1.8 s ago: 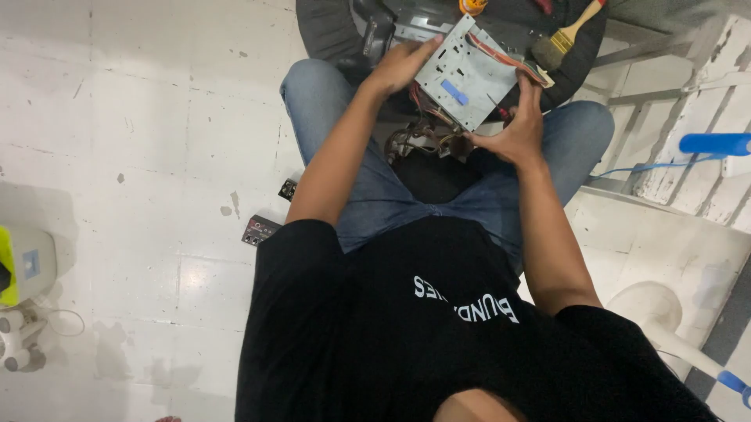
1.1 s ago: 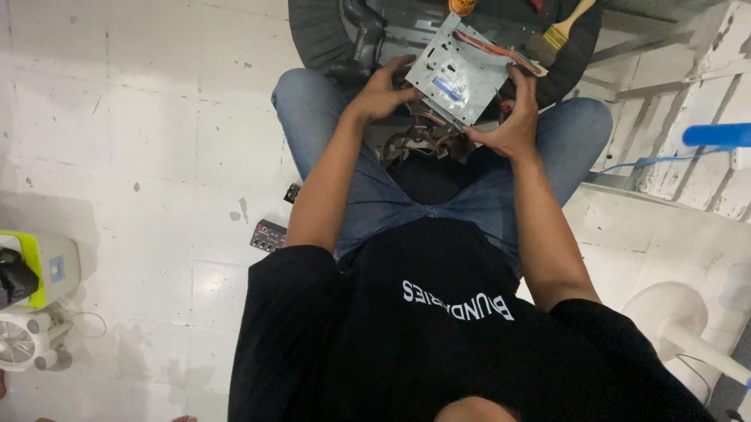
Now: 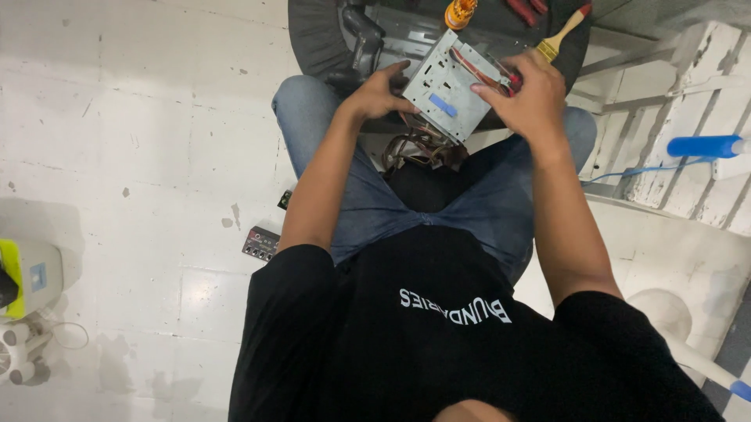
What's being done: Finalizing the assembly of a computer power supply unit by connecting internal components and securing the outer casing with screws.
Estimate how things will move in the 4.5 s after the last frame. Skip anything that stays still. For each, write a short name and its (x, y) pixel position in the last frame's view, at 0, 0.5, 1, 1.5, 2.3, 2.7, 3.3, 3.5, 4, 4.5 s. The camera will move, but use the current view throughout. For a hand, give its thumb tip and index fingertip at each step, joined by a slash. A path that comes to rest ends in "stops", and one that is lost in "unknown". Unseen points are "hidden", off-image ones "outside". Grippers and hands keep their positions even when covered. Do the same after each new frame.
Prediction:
right hand: (473, 87)/(500, 65) (438, 131)/(480, 49) (441, 128)/(481, 55) (474, 61)/(480, 48) (478, 47)/(475, 47) (479, 51)/(477, 49) (478, 41)/(470, 39) (475, 45)/(465, 40) (468, 66)/(468, 52) (454, 74)/(454, 59)

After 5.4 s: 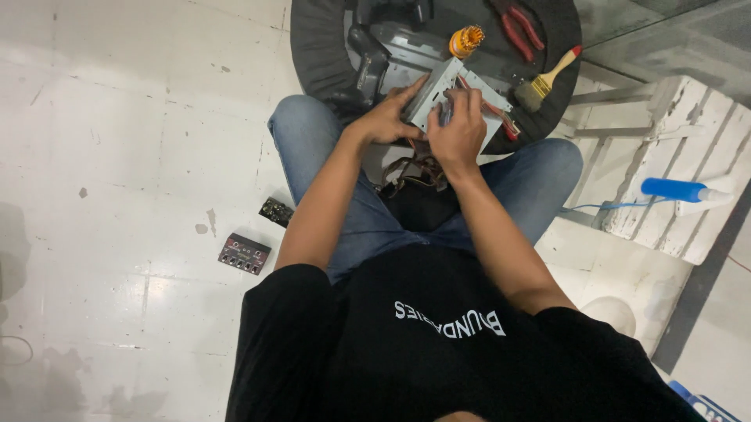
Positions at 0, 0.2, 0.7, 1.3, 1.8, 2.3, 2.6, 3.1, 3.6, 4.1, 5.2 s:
gray metal power supply unit with wires: (454, 107) (457, 105) (455, 106) (455, 110) (453, 112) (453, 112) (456, 115) (456, 114) (458, 113) (456, 108) (467, 114)
small screwdriver with clear and red handle: (447, 103) (451, 93) (461, 87) hidden hidden hidden hidden hidden hidden hidden (490, 147)
left hand: (429, 142)/(428, 77) (431, 140)/(431, 80) (431, 141)/(430, 83) (429, 139)/(432, 81) (429, 137)/(430, 80) (433, 138)/(419, 121) (435, 111)/(439, 108) (442, 100)/(448, 100) (432, 108)/(444, 98) (451, 117)/(443, 99) (463, 115)/(448, 110)
right hand: (439, 104)/(446, 95) (447, 94)/(457, 77) (451, 108)/(471, 77) (464, 85)/(466, 75) (465, 76)/(464, 64) (463, 79)/(464, 68) (463, 77)/(465, 65) (462, 75)/(465, 67) (465, 71)/(467, 59) (465, 87)/(473, 73) (475, 150)/(481, 117)

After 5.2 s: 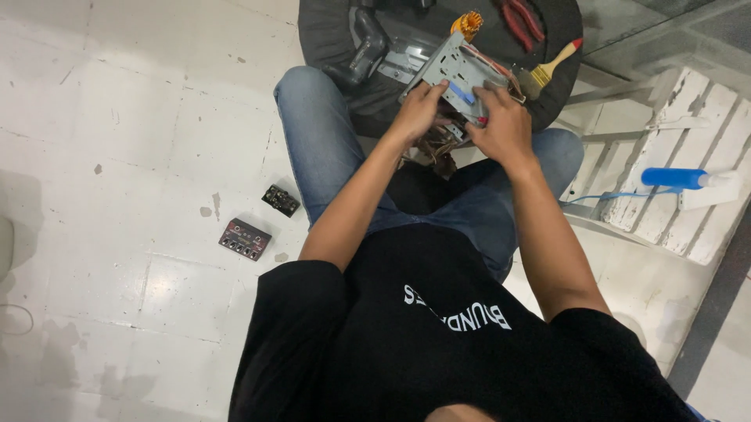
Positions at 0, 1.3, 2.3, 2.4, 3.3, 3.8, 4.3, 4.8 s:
left hand: (452, 78)/(441, 81) (456, 130)/(474, 113) (447, 124)/(450, 115) (447, 123)/(450, 116) (450, 39)/(416, 50) (463, 49)/(437, 57) (451, 28)/(412, 55) (425, 49)/(404, 77)
right hand: (467, 124)/(473, 90) (494, 114)/(487, 89) (492, 97)/(484, 103) (490, 97)/(484, 104) (510, 75)/(488, 84) (498, 69)/(484, 84) (517, 51)/(491, 69) (507, 53)/(480, 82)

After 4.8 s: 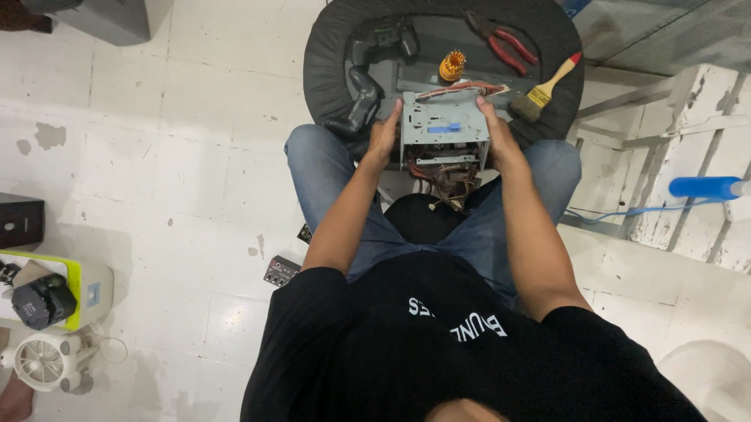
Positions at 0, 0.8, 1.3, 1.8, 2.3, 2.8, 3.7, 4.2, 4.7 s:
gray metal power supply unit with wires: (444, 128) (449, 137) (447, 138) (445, 142) (441, 144) (437, 142) stops
small screwdriver with clear and red handle: hidden hidden hidden (484, 153) (440, 152) (442, 152) (445, 133) stops
left hand: (404, 98)/(398, 121) (423, 126)/(400, 117) (415, 113)/(408, 111) (409, 112)/(406, 120) (423, 124)/(403, 134) stops
right hand: (472, 93)/(464, 117) (467, 118)/(474, 110) (475, 114)/(480, 120) (478, 149)/(482, 135) (435, 150)/(429, 138) (437, 150)/(434, 136) (442, 133)/(438, 127) (439, 128)/(437, 127) (447, 132)/(444, 128)

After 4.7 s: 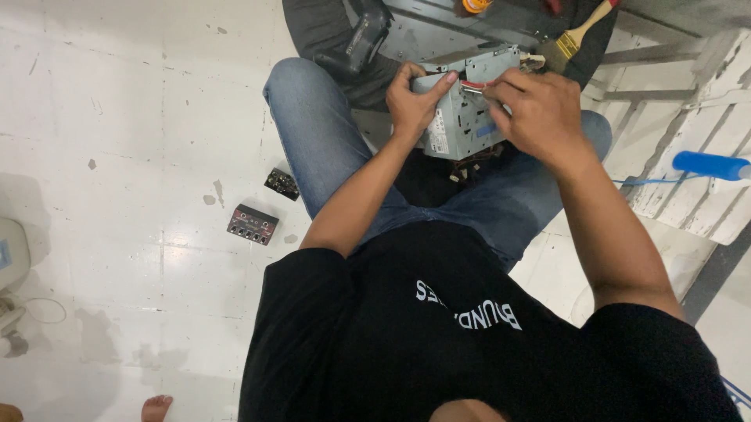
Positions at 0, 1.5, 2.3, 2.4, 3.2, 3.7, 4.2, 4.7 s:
gray metal power supply unit with wires: (466, 104) (471, 111) (471, 111) (470, 110) (474, 117) (476, 118) (473, 113) (473, 113)
small screwdriver with clear and red handle: (490, 94) hidden hidden hidden hidden hidden (485, 123) (483, 124)
left hand: (451, 75)/(425, 85) (462, 78)/(432, 87) (458, 74)/(435, 94) (456, 74)/(435, 93) (463, 88)/(438, 103) (468, 96)/(441, 108) (456, 86)/(434, 104) (453, 88)/(432, 106)
right hand: (492, 97)/(489, 92) (497, 93)/(481, 92) (499, 114)/(498, 109) (500, 111)/(494, 104) (497, 120)/(494, 113) (496, 125)/(490, 125) (484, 124)/(497, 124) (483, 126)/(491, 126)

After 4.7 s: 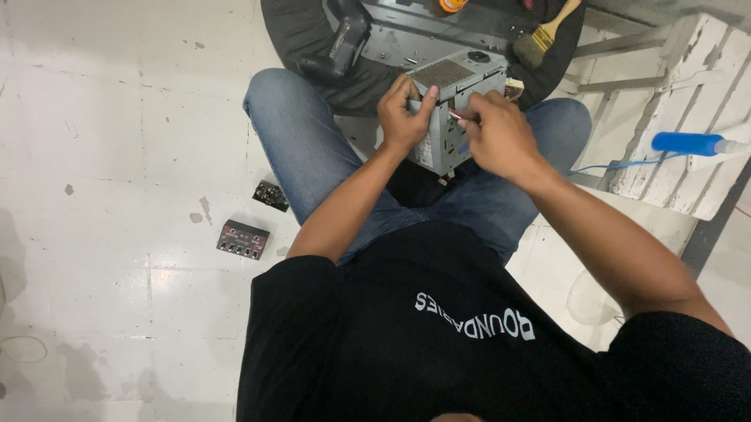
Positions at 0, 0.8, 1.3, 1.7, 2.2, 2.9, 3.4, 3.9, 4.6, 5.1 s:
gray metal power supply unit with wires: (453, 110) (449, 106) (455, 113) (454, 111) (455, 112) (460, 112) (458, 112) (465, 115) (461, 124) (461, 120)
small screwdriver with clear and red handle: (464, 121) (454, 135) (468, 141) (461, 135) (459, 139) (443, 146) (439, 146) (419, 156) (464, 73) (447, 78)
left hand: (432, 87)/(412, 107) (419, 79)/(406, 103) (434, 91)/(414, 112) (431, 86)/(412, 108) (432, 87)/(411, 110) (435, 90)/(416, 109) (430, 85)/(412, 108) (446, 101)/(422, 117) (430, 89)/(414, 116) (422, 84)/(410, 110)
right hand: (464, 123)/(472, 122) (449, 140)/(453, 130) (462, 142)/(468, 140) (455, 132)/(462, 128) (456, 136)/(462, 140) (415, 185)/(429, 151) (436, 187)/(423, 155) (412, 154)/(440, 153) (449, 47)/(449, 19) (433, 51)/(432, 35)

